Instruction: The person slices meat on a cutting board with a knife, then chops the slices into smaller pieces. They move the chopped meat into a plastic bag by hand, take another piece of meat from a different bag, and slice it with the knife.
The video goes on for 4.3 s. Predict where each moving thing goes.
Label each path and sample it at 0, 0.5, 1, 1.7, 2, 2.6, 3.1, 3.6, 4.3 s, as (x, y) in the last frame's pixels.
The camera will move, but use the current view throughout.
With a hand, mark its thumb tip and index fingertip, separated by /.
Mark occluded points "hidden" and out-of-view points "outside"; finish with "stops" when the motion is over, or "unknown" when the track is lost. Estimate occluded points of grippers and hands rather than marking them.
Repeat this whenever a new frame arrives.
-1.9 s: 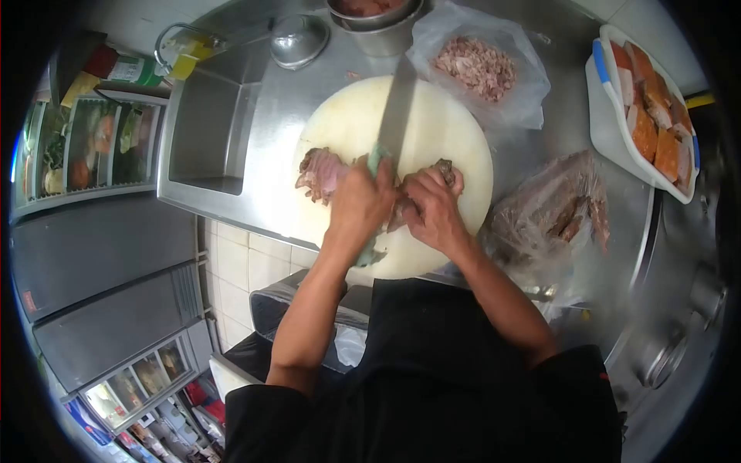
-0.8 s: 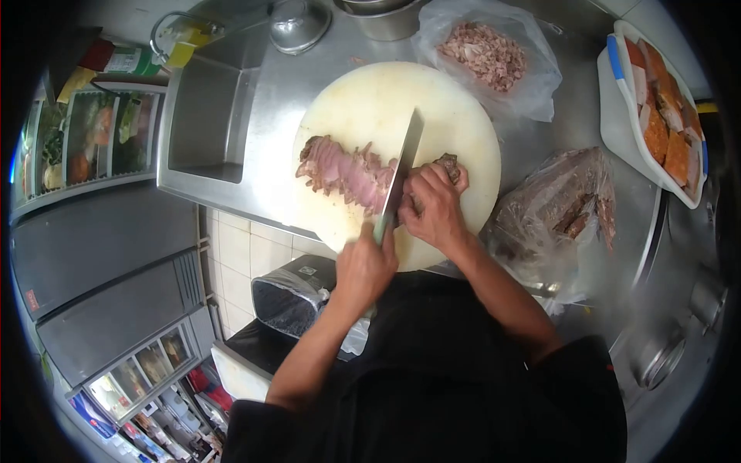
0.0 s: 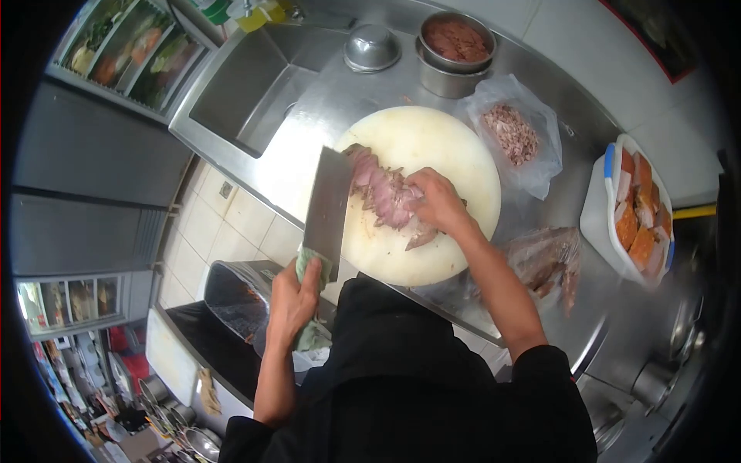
cleaver with green cloth-wrapped handle: (324, 218) (373, 256) (374, 247) (406, 242) (425, 212) (435, 158) (419, 227) (425, 217) (440, 169)
piece of pink-brown meat: (417, 213) (416, 214) (437, 221) stops
left hand: (315, 259)/(316, 271) (350, 299)/(339, 307) (353, 292)/(340, 298) (376, 292)/(357, 292) (397, 258)/(379, 259) (414, 197)/(400, 198) (390, 277)/(373, 280) (396, 265)/(379, 264) (414, 216)/(400, 217)
right hand: (412, 204)/(407, 183) (415, 206)/(406, 187) (441, 214)/(444, 191) (425, 227)/(436, 209) (425, 223)/(435, 207) (430, 230)/(436, 212) (428, 227)/(436, 211) (428, 223)/(436, 210) (436, 226)/(442, 212)

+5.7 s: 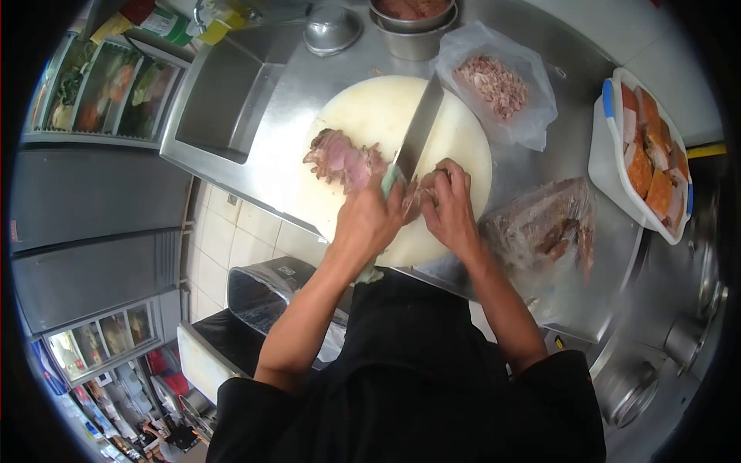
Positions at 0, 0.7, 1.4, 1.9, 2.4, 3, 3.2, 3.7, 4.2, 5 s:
cleaver with green cloth-wrapped handle: (418, 130) (424, 171) (440, 114) (425, 168) (426, 172) (424, 172) (445, 113) (424, 165) (416, 196) (437, 113)
piece of pink-brown meat: (423, 193) (426, 190) (430, 196) (436, 189) stops
left hand: (402, 183)/(388, 186) (399, 227)/(381, 230) (421, 147)/(404, 156) (398, 224)/(383, 229) (396, 227)/(382, 227) (410, 216)/(392, 209) (426, 157)/(410, 159) (403, 223)/(389, 225) (392, 254)/(377, 259) (422, 160)/(406, 168)

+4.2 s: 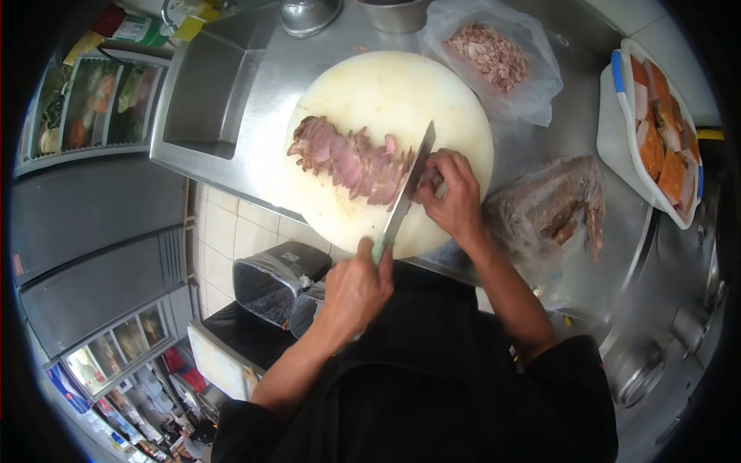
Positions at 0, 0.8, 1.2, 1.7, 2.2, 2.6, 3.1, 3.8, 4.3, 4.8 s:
cleaver with green cloth-wrapped handle: (409, 185) (427, 92) (425, 151) (425, 148) (440, 96) (425, 131) (419, 167) (415, 177) (420, 95) (419, 169)
left hand: (387, 250)/(371, 255) (413, 147)/(396, 154) (402, 214)/(386, 214) (402, 207)/(388, 206) (424, 145)/(406, 150) (402, 197)/(388, 200) (398, 225)/(385, 224) (396, 238)/(382, 238) (404, 155)/(393, 161) (396, 233)/(378, 235)

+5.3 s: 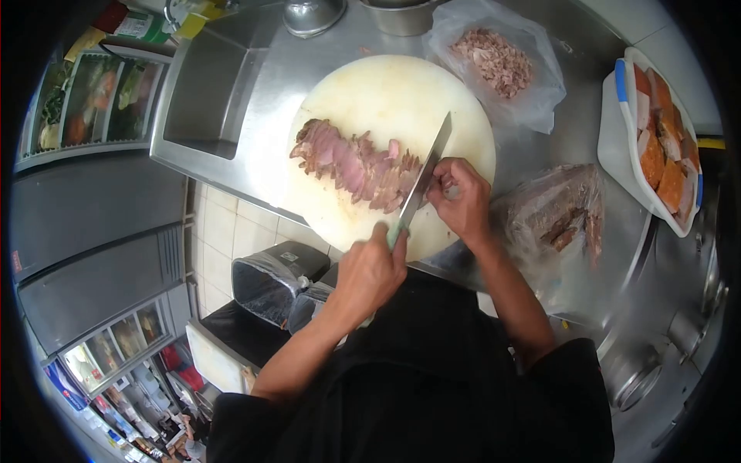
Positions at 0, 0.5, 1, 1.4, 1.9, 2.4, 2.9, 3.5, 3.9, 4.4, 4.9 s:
cleaver with green cloth-wrapped handle: (424, 175) (441, 142) (426, 131) (425, 177) (428, 163) (440, 151) (440, 144) (303, 160) (275, 175) (301, 163) (340, 188)
piece of pink-brown meat: (434, 184) (433, 180) (428, 184) (436, 183) (435, 179) (437, 179) (433, 184) (365, 174) (348, 160) (357, 164) (392, 184)
left hand: (399, 236)/(385, 235) (425, 194)/(407, 194) (405, 191)/(393, 192) (401, 237)/(384, 240) (408, 222)/(394, 223) (417, 206)/(401, 206) (420, 200)/(404, 188) (306, 223)/(307, 220) (277, 218)/(271, 226) (284, 215)/(281, 211) (319, 242)/(311, 235)
right hand: (437, 182)/(438, 170) (435, 180)/(439, 169) (435, 185)/(438, 170) (436, 183)/(440, 170) (435, 181)/(439, 165) (439, 179)/(441, 167) (433, 186)/(434, 180) (383, 195)/(407, 147) (354, 193)/(367, 136) (358, 191)/(372, 148) (386, 212)/(409, 162)

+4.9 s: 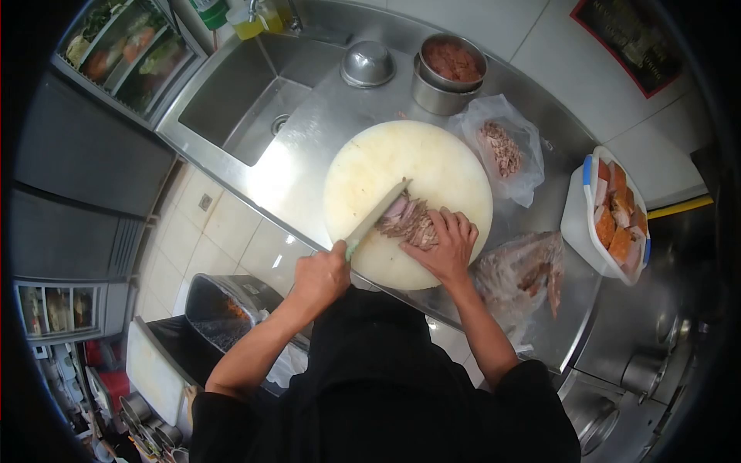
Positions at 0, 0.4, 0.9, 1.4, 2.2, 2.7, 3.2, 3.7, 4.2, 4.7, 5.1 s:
cleaver with green cloth-wrapped handle: (376, 214) (338, 211) (327, 223) (319, 240) (332, 211) (369, 160) (373, 153) (334, 172) (335, 171) (369, 156) (377, 154)
left hand: (342, 257)/(337, 250) (326, 255)/(315, 263) (322, 269)/(316, 278) (322, 283)/(315, 290) (323, 257)/(311, 268) (344, 200)/(330, 204) (349, 190)/(335, 195) (319, 208)/(311, 221) (321, 206)/(314, 221) (341, 193)/(328, 198) (354, 187)/(343, 193)
right hand: (403, 245)/(431, 208) (376, 226)/(388, 188) (372, 213)/(387, 176) (381, 198)/(393, 160) (382, 189)/(381, 177) (382, 184)/(382, 174) (382, 183)/(379, 177) (368, 173)/(373, 172) (368, 186)/(362, 170) (370, 181)/(370, 176) (371, 190)/(367, 187)

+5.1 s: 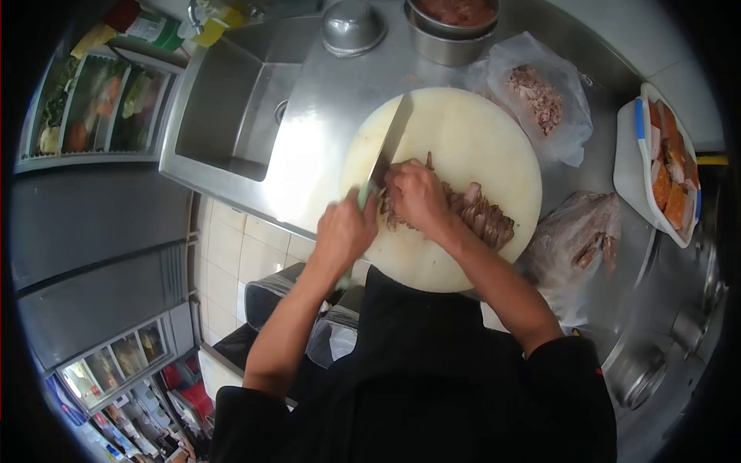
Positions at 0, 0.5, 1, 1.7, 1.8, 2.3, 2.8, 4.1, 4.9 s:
cleaver with green cloth-wrapped handle: (390, 145) (383, 177) (394, 127) (396, 184) (399, 169) (406, 111) (393, 203) (350, 157) (399, 197)
piece of pink-brown meat: (449, 208) (451, 211) (448, 213) (452, 211) (451, 211) (455, 212) (449, 212) (434, 211) (441, 208)
left hand: (372, 194)/(362, 201) (369, 234)/(354, 243) (377, 172)/(364, 186) (383, 239)/(370, 245) (388, 228)/(374, 235) (395, 157)/(381, 166) (377, 260)/(366, 268) (345, 217)/(344, 225) (383, 257)/(368, 265)
right hand: (394, 187)/(389, 183) (403, 188)/(397, 181) (405, 187)/(403, 174) (407, 184)/(409, 172) (407, 185)/(410, 174) (412, 188)/(411, 172) (411, 186)/(414, 176) (420, 128)/(407, 123) (416, 192)/(420, 180)

